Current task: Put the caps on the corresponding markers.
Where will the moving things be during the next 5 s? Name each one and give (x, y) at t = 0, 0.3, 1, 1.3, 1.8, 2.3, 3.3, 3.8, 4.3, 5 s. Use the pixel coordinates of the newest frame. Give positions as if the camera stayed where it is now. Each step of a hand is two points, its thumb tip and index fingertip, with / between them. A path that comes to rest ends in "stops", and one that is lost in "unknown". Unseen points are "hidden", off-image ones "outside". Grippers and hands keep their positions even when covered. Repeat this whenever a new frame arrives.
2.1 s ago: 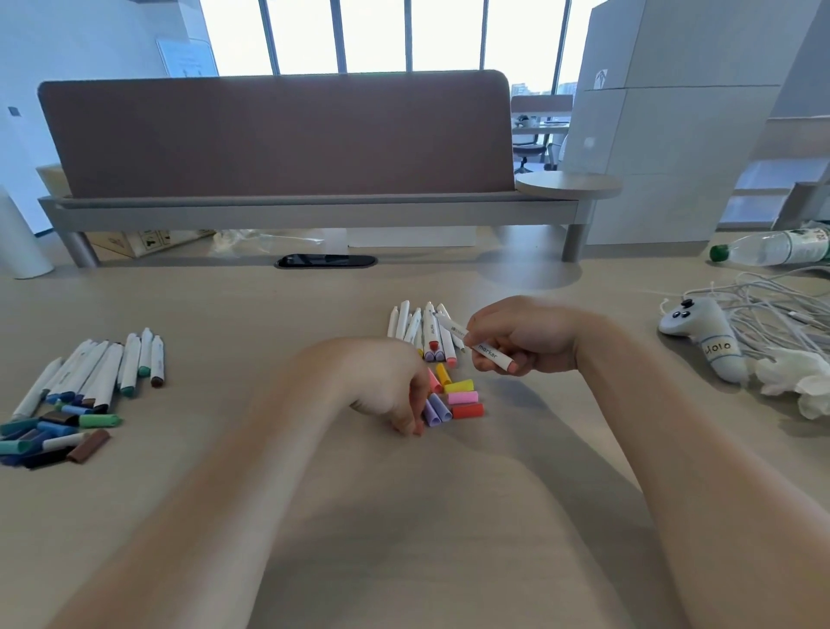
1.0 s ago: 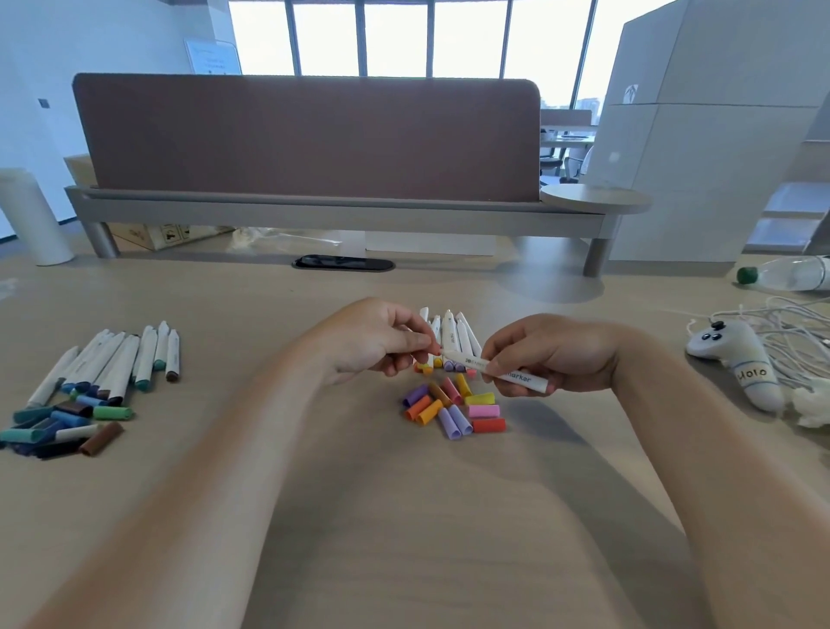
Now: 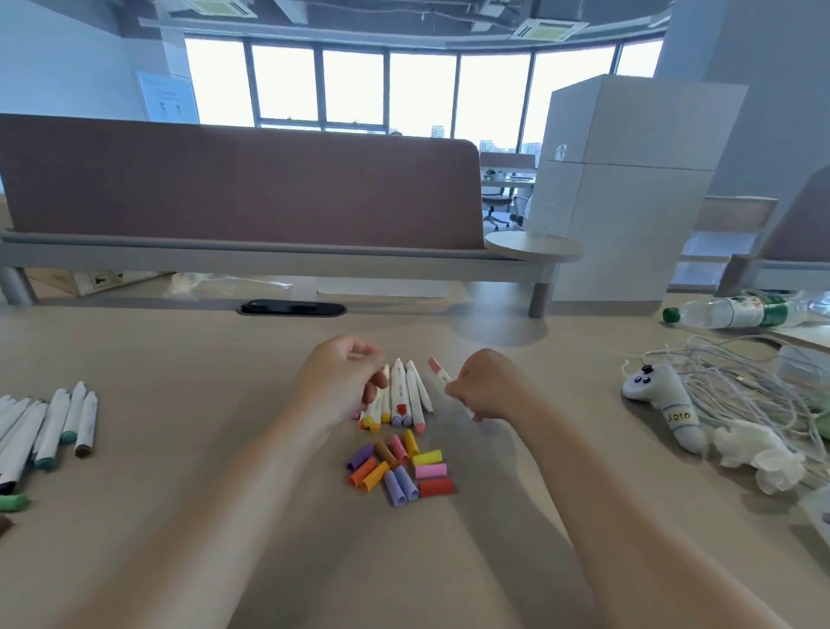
white marker with dusty pink end: (450, 385) (440, 403) (443, 413) stops
white marker with ochre end: (421, 388) (421, 388) (417, 368) (438, 379) (451, 404) (446, 398) (448, 398) (442, 373) (442, 369) (435, 377)
ochre cap: (385, 454) (385, 454) (385, 454) (385, 454) (385, 454) (390, 456) (399, 460) (386, 384) (397, 382) (399, 385)
left hand: (377, 354)/(383, 351) (369, 357)/(377, 358) (373, 357)/(380, 364) (387, 379)/(389, 380) (400, 423)/(414, 423) (389, 436)/(397, 437) (390, 449)/(383, 450) (382, 376)/(376, 381) (390, 386)/(383, 383) (391, 387)/(388, 390)
right hand: (455, 386)/(472, 406) (434, 369)/(449, 381) (428, 372)/(434, 376) (440, 383)/(439, 393) (448, 401)/(436, 354) (442, 386)/(442, 361) (445, 383)/(444, 360) (448, 356)/(459, 346) (455, 354)/(467, 343) (446, 362)/(450, 358)

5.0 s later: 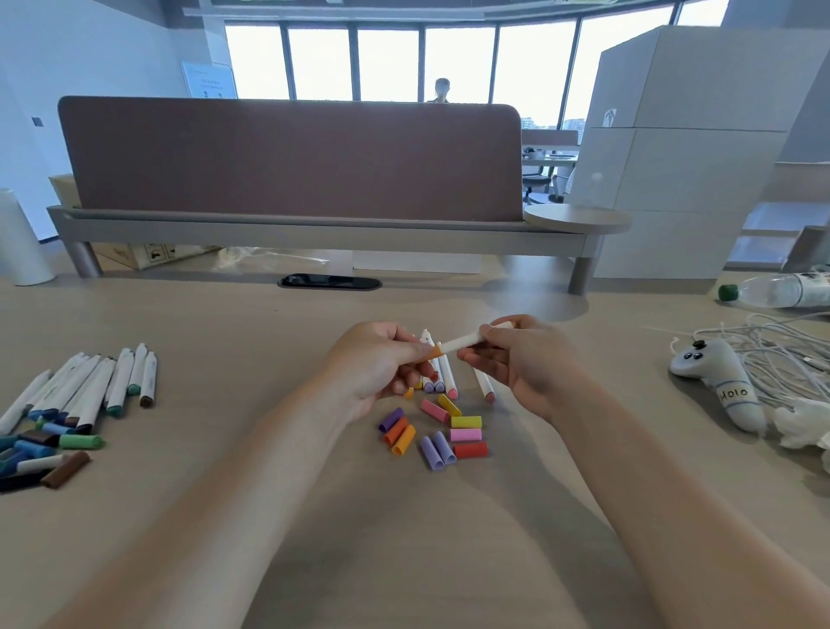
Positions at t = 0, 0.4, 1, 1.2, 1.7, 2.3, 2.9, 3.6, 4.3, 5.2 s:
white marker with ochre end: (472, 338) (455, 343) (476, 346) (463, 348) (465, 377) (465, 377) (465, 377) (465, 377) hidden hidden
ochre cap: (434, 350) (423, 343) (455, 332) (460, 339) hidden hidden (457, 347) stops
white marker with coral pink end: (447, 374) (447, 374) (447, 374) (447, 374) (447, 379) (454, 359) (500, 366) (495, 387) (471, 374) (467, 391)
coral pink cap: (434, 411) (434, 411) (434, 411) (434, 411) (434, 411) (439, 412) (435, 363) (436, 364) (450, 338) (452, 348)
left hand: (426, 352)/(424, 354) (414, 340)/(414, 344) (403, 322)/(408, 314) (405, 328)/(414, 328) (416, 343)/(422, 348) (433, 404)/(441, 401) (436, 362)/(440, 362) (424, 356)/(428, 357) (399, 318)/(405, 319) (420, 341)/(418, 355)
right hand: (482, 330)/(487, 327) (469, 338)/(472, 341) (483, 346)/(491, 358) (479, 345)/(492, 365) (449, 350)/(454, 354) (457, 356)/(469, 357) (500, 372)/(491, 377) (488, 391)/(479, 395) (464, 353)/(479, 371) (445, 363)/(457, 362)

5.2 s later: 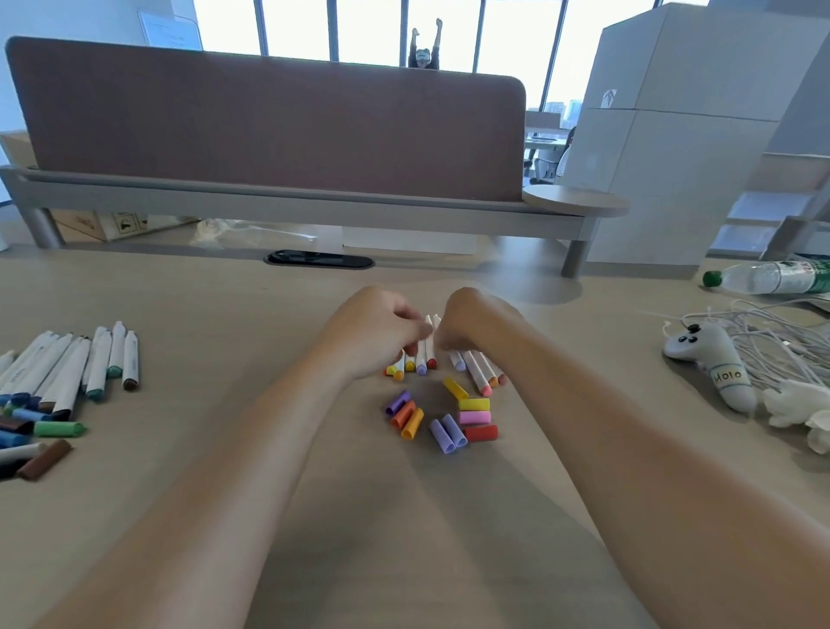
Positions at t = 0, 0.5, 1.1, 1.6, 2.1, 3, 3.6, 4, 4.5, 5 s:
white marker with lavender end: (454, 354) (496, 362) (486, 365) (474, 376) (462, 365) stops
lavender cap: (454, 431) (436, 380) (417, 326) (414, 329) (416, 330) hidden hidden (451, 330) stops
white marker with red end: (431, 344) (431, 344) (431, 344) (431, 344) (431, 344) (431, 344) (455, 328) (497, 347) (491, 354) (463, 370)
red cap: (481, 433) (481, 433) (481, 433) (481, 433) (481, 433) (481, 433) (481, 433) (488, 433) (424, 327) (401, 322)
left hand: (430, 322)/(427, 337) (471, 441)/(448, 431) (420, 347)/(415, 328) (410, 327)/(410, 324) (413, 312)/(399, 316) (399, 301)/(403, 312) (447, 339)/(443, 349) (498, 441)/(493, 432) (428, 316)/(428, 307) (398, 304)/(396, 312)
right hand: (448, 344)/(460, 344) (496, 369)/(518, 371) (488, 376)/(489, 385) (478, 388)/(481, 391) (446, 360)/(455, 367) (441, 333)/(452, 333) (460, 334)/(470, 337) (496, 358)/(512, 359) (490, 365)/(491, 368) (464, 381)/(458, 380)

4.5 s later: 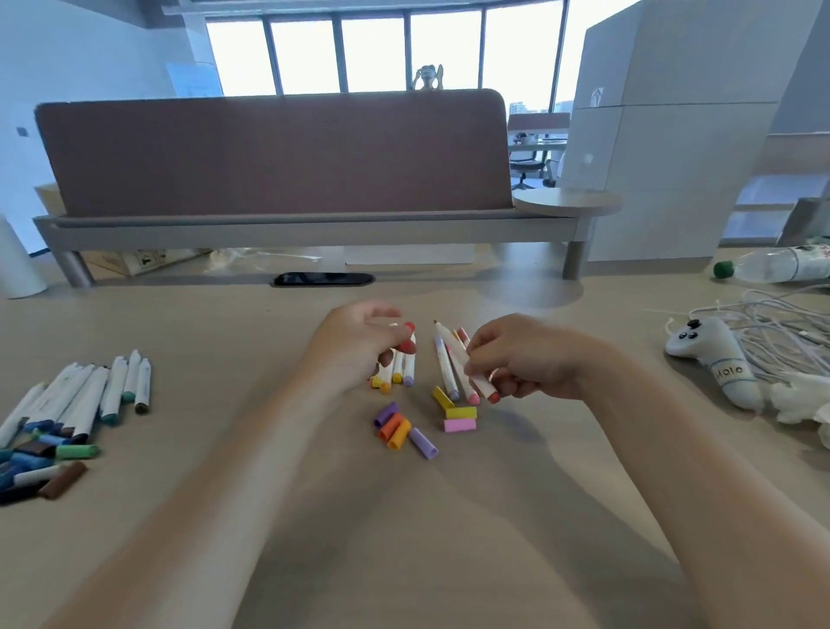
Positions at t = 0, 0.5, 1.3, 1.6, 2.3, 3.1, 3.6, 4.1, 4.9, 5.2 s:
white marker with red end: (466, 362) (434, 379) (441, 378) (437, 370) (431, 353) (432, 371) stops
red cap: (407, 338) (386, 335) (396, 340) (399, 338) (423, 321) (424, 331) stops
white marker with lavender end: (410, 364) (410, 364) (410, 364) (410, 364) (410, 364) (407, 368) (441, 366) (461, 374) (451, 381) (442, 371)
lavender cap: (424, 444) (424, 444) (424, 444) (424, 444) (424, 444) (424, 444) (427, 447) (433, 386) (409, 345) (403, 332)
left hand: (407, 327)/(408, 320) (380, 318)/(379, 326) (390, 328)/(396, 333) (390, 321)/(391, 329) (370, 306)/(382, 307) (373, 315)/(382, 331) (439, 454)/(422, 430) (440, 392)/(427, 392) (393, 338)/(394, 340) (385, 324)/(397, 333)
right hand: (471, 372)/(472, 375) (443, 390)/(438, 389) (446, 385)/(441, 384) (436, 366)/(433, 370) (431, 340)/(442, 351) (414, 357)/(423, 350) (459, 369)/(473, 372) (466, 376)/(477, 388) (450, 383)/(449, 389) (438, 361)/(442, 373)

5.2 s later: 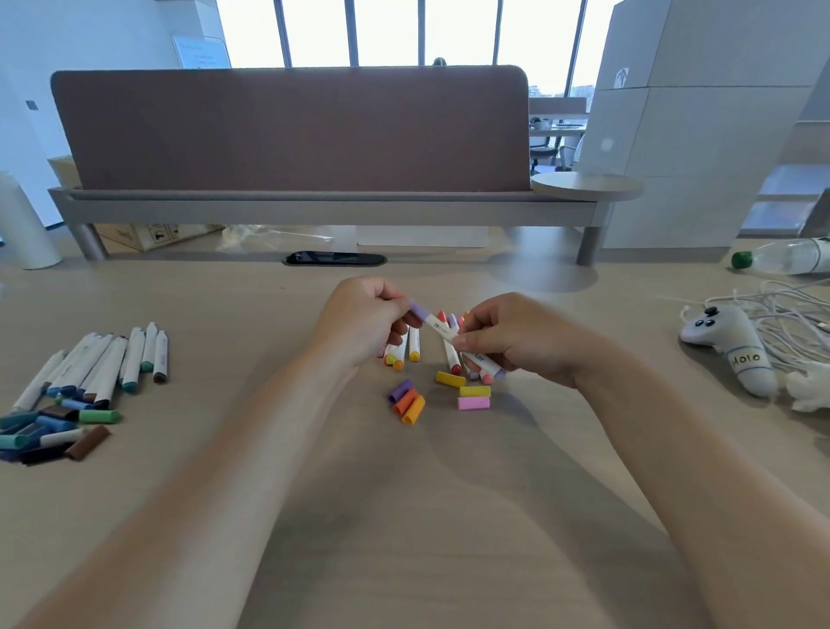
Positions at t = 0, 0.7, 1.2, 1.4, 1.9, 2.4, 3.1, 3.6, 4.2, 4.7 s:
white marker with lavender end: (464, 348) (437, 346) stops
white marker with yellow end: (414, 344) (414, 344) (423, 348) (430, 320) (468, 333) (482, 335) (470, 355) (484, 353) (487, 350) (492, 348)
golden yellow cap: (450, 380) (450, 380) (450, 380) (450, 380) (453, 383) (411, 316) (409, 317) (413, 322) (433, 403) (433, 406)
left hand: (403, 302)/(415, 312) (380, 289)/(398, 294) (378, 290)/(393, 298) (406, 307)/(412, 314) (448, 376)/(455, 374) (400, 314)/(416, 314) (394, 314)/(404, 312) (401, 317)/(409, 314) (443, 376)/(448, 378) (473, 385)/(467, 392)
right hand: (456, 340)/(459, 352) (440, 326)/(454, 331) (415, 338)/(426, 332) (436, 327)/(444, 329) (471, 343)/(494, 345) (487, 352)/(492, 349) (478, 374)/(472, 369) (493, 370)/(491, 370) (497, 365)/(494, 361) (498, 358)/(499, 354)

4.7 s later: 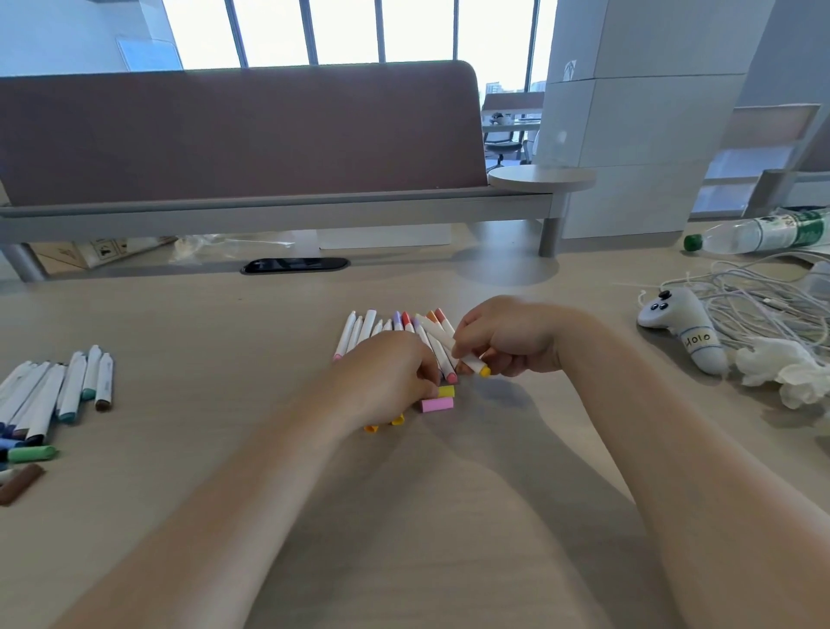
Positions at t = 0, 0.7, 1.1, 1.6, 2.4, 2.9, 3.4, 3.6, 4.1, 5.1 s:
white marker with yellow end: (454, 346) (442, 350) (434, 360) (426, 358) (420, 344) (446, 345) (439, 354) (439, 354) (430, 354) (417, 360)
golden yellow cap: (398, 420) (398, 420) (398, 420) (398, 420) (398, 420) (398, 420) (398, 420) (396, 417) (370, 326) (373, 333)
lemon yellow cap: (445, 392) (360, 321) (374, 326) (382, 322) (374, 309) (415, 391) (408, 402) stops
left hand: (437, 386)/(431, 394) (345, 319)/(364, 320) (356, 318)/(364, 321) (369, 313)/(373, 314) (363, 299)/(360, 296) (420, 375)/(414, 370) (400, 387)/(402, 389) (408, 409)/(397, 395) (384, 348)/(366, 326) (371, 317)/(354, 324)
right hand: (460, 356)/(461, 352) (451, 370)/(448, 364) (448, 377)/(443, 380) (425, 368)/(425, 365) (414, 353)/(418, 353) (437, 353)/(452, 354) (424, 364)/(449, 364) (420, 369)/(443, 368) (417, 370)/(433, 368) (399, 369)/(418, 375)

